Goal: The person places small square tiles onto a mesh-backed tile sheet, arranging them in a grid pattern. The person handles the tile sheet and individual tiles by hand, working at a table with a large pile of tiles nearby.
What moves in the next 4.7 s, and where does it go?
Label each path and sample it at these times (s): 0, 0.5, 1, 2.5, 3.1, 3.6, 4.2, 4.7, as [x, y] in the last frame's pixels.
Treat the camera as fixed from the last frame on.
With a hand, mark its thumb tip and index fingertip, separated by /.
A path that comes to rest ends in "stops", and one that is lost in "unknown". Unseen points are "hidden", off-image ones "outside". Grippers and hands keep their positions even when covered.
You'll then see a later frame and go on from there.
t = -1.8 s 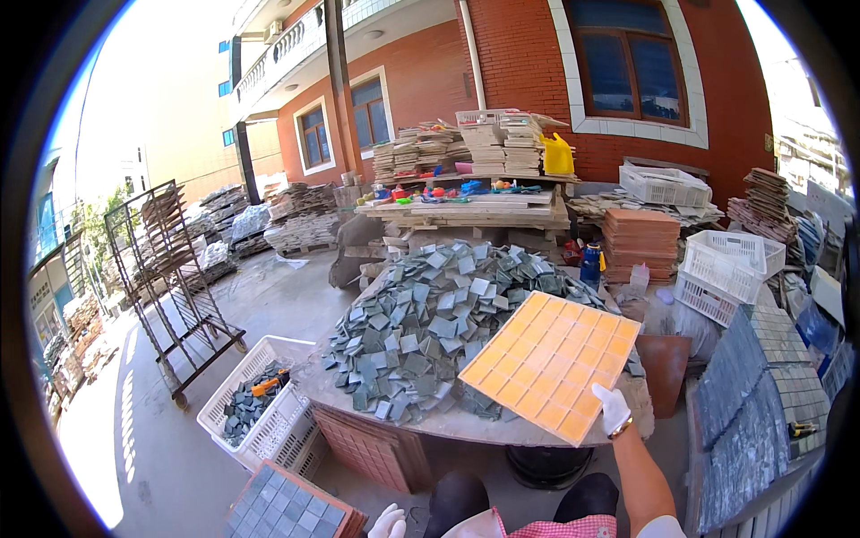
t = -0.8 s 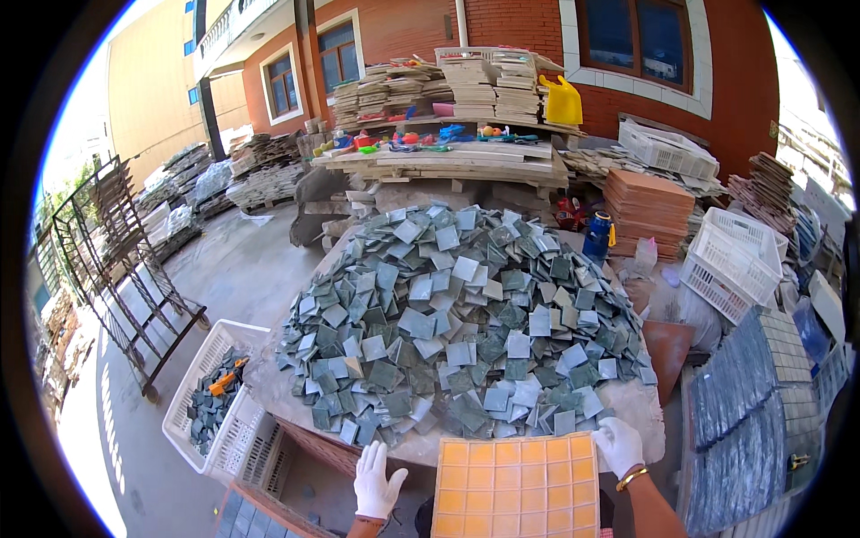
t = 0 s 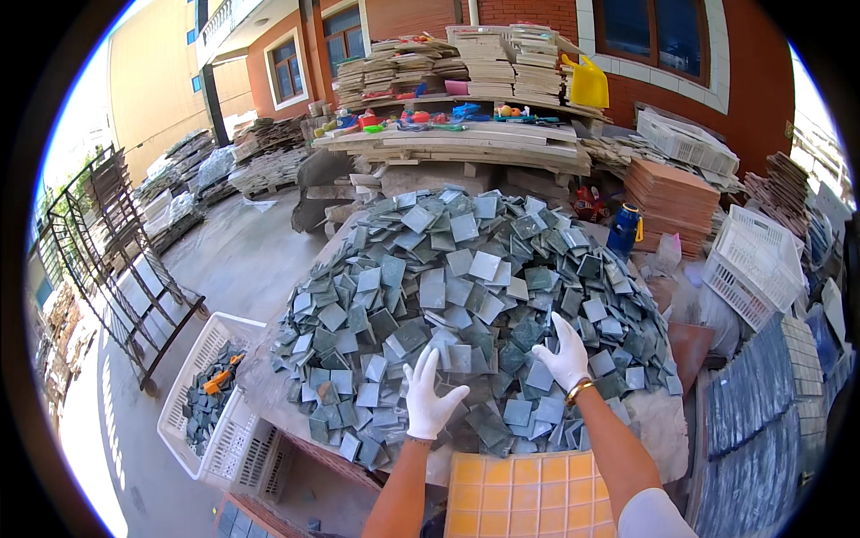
left hand: [461, 389]/[434, 352] [474, 387]/[448, 357] [521, 407]/[511, 376] outside [534, 525]/[522, 486] outside/[500, 528] outside outside
right hand: [536, 349]/[556, 314] [533, 363]/[550, 327] [543, 386]/[539, 381] outside [528, 526]/[531, 497] outside/[557, 527] outside/[551, 525] [541, 534]/[539, 516]

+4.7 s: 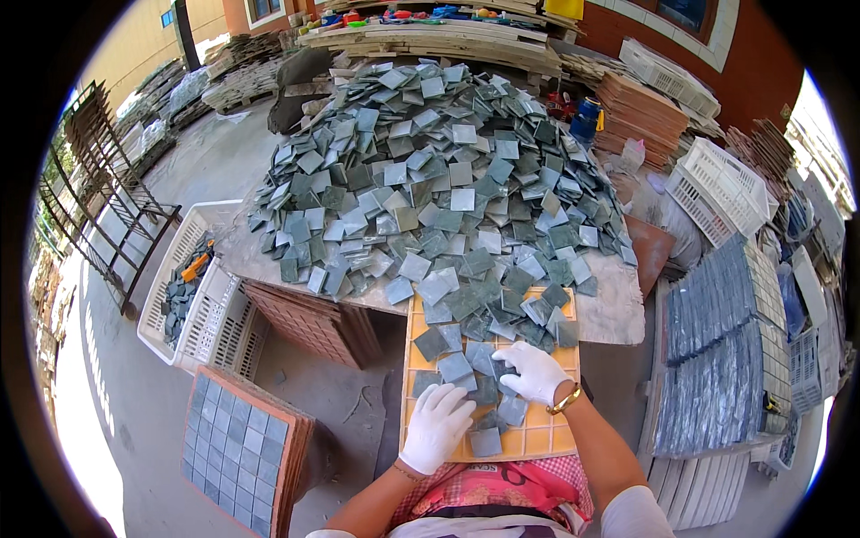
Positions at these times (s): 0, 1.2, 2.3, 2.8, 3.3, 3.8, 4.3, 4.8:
gray square stone tile: [485, 441] [485, 441] [415, 436] [418, 441] hidden hidden hidden [416, 440]
dark green square stone tile: [505, 367] [570, 432] [563, 439] [561, 439] hidden hidden hidden [563, 439]
gray square stone tile: hidden [447, 411] [449, 411] [449, 411] [451, 410] [450, 442] [452, 442] [457, 441]
gray-green square stone tile: [512, 410] [512, 410] [512, 410] [512, 410] [512, 408] [542, 440] stops
left hand: [467, 420]/[471, 402] [450, 438]/[452, 423] [415, 454]/[401, 424] [413, 460]/[419, 432] [439, 440]/[443, 410] [446, 462]/[448, 441] [444, 459]/[447, 431] [482, 410]/[483, 379]
right hand: [504, 379]/[501, 359] [567, 449]/[575, 422] [565, 455]/[569, 430] [558, 447]/[557, 428] [513, 425]/[519, 400] [544, 460]/[550, 436] [536, 457]/[537, 432] [528, 396]/[549, 363]

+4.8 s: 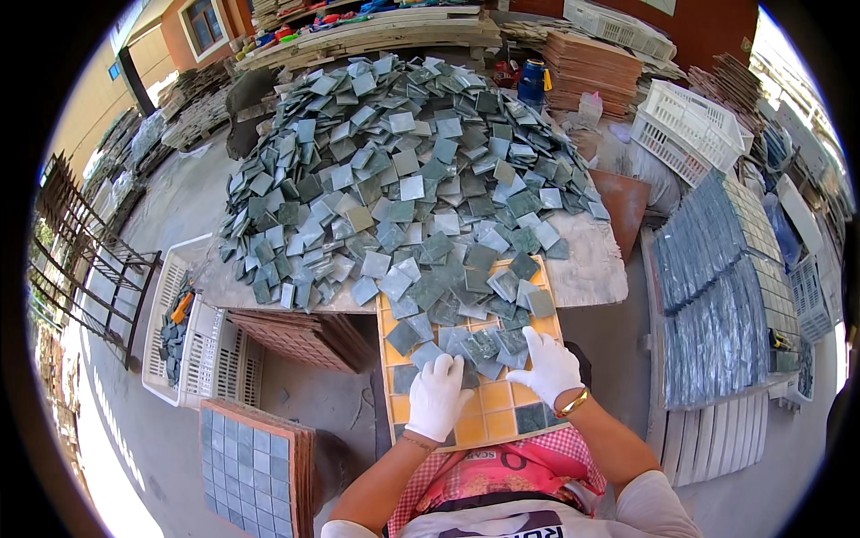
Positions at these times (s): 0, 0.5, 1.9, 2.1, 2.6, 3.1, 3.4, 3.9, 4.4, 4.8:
dark gray square stone tile: [466, 375] [463, 431] hidden hidden hidden hidden [469, 431] stops
dark green square stone tile: [517, 352] [504, 417] hidden hidden [500, 425] [500, 425] [500, 425] [500, 425] [500, 425] hidden
gray-green square stone tile: hidden hidden [485, 343] [485, 343] [485, 343] [507, 332] [496, 389] [493, 398] [495, 401] hidden
blue-gray square stone tile: hidden hidden [486, 366] [486, 366] [488, 365] [482, 359] [464, 394] [467, 400] [474, 401] [479, 401]
left hand: [467, 396]/[460, 365] [467, 450]/[463, 419] [520, 409]/[519, 378] [520, 410]/[518, 382] [500, 386]/[484, 367] [484, 378]/[475, 366] [455, 395]/[457, 376] [463, 416]/[461, 381] [485, 419]/[477, 386] [479, 418]/[467, 387]
right hand: [512, 374]/[527, 337] [510, 413]/[506, 402] [557, 399]/[556, 370] [553, 399]/[550, 374] [510, 370]/[510, 352] [511, 335]/[505, 321] [500, 382]/[491, 370] [499, 410]/[498, 386] [498, 412]/[497, 382] [487, 414]/[483, 388]

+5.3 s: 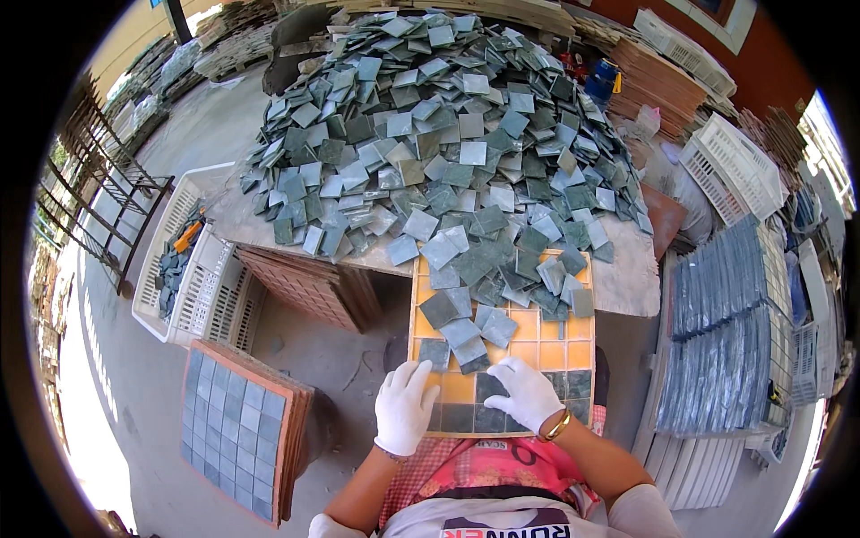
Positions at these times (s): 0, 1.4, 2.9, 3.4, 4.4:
blue-gray square stone tile: [433, 355] [428, 378] hidden [426, 384] [426, 384]
blue-gray square stone tile: [468, 348] [476, 381] [459, 386] stops
blue-green square stone tile: [458, 332] [458, 332] [467, 334] [421, 345] [423, 351]
dark green square stone tile: hidden [493, 346] [495, 343] [496, 344] [462, 351]
left hand: [436, 390]/[427, 364] [416, 376]/[423, 361] [463, 363]/[451, 328] [417, 364]/[414, 329] [418, 352]/[417, 332]
right hand: [486, 400]/[493, 371] [488, 376]/[484, 364] [488, 359]/[514, 330] [499, 353]/[503, 342] [466, 350]/[466, 336]

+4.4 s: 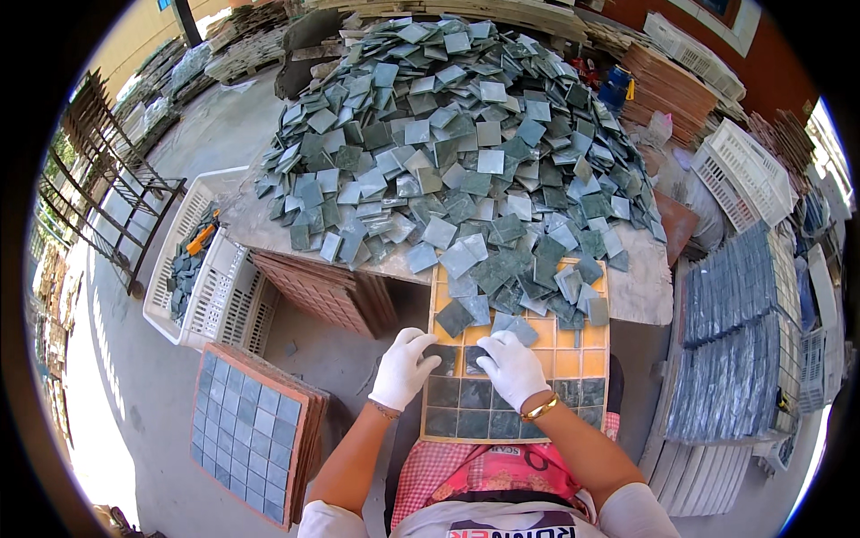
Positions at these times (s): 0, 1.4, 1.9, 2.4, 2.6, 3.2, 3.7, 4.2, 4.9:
dark green square stone tile: hidden [537, 326] [540, 355] [532, 360] [535, 363] [530, 367] hidden hidden hidden
gray-green square stone tile: hidden [513, 330] [509, 322] [511, 360] stops
gray-green square stone tile: hidden hidden hidden [449, 321] [449, 321] [449, 321] [450, 340] [349, 281] hidden
left hand: [434, 359]/[434, 340] [495, 359]/[499, 326] [495, 337]/[494, 324] [498, 372]/[500, 349] [497, 379]/[498, 349] [494, 386]/[497, 352] [434, 340]/[433, 325] [358, 286]/[347, 265] [494, 387]/[500, 349]
right hand: [482, 358]/[483, 344] [539, 336]/[540, 324] [546, 345]/[538, 339] [539, 352]/[533, 347] [539, 359]/[535, 350] [529, 383]/[535, 357] [547, 387]/[554, 360] [487, 334]/[489, 301] [509, 310]/[511, 307]

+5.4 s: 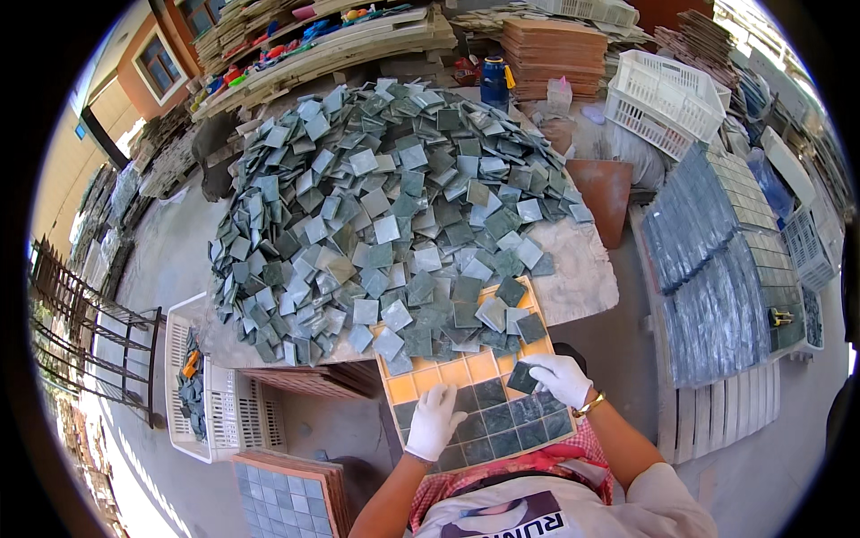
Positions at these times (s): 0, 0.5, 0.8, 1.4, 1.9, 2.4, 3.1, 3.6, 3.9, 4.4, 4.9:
blue-green square stone tile: [524, 377] [518, 392] [512, 390] [526, 382] [536, 374] stops
dark green square stone tile: [531, 327] [531, 327] [531, 327] [531, 327] [531, 327] [523, 326] [518, 380] stops
gray square stone tile: hidden hidden hidden hidden hidden hidden hidden [489, 355] [487, 362] [253, 397] hidden
left hand: [463, 415]/[455, 388] [424, 451]/[422, 438] [463, 438]/[461, 423] [488, 434]/[489, 420] [516, 375]/[498, 360] [471, 362]/[466, 357] [465, 370]/[461, 368] [493, 368]/[487, 355] [487, 374]/[486, 370] [246, 398]/[246, 396] [401, 373]/[398, 356]
right hand: [532, 371]/[522, 359] [527, 408]/[526, 393] [520, 403]/[514, 379] [528, 370]/[523, 367] [538, 380]/[537, 372] [522, 340]/[526, 318] [530, 389]/[528, 383] [529, 388]/[530, 382] [532, 390]/[534, 383] [504, 392]/[500, 378] [460, 294]/[462, 266]

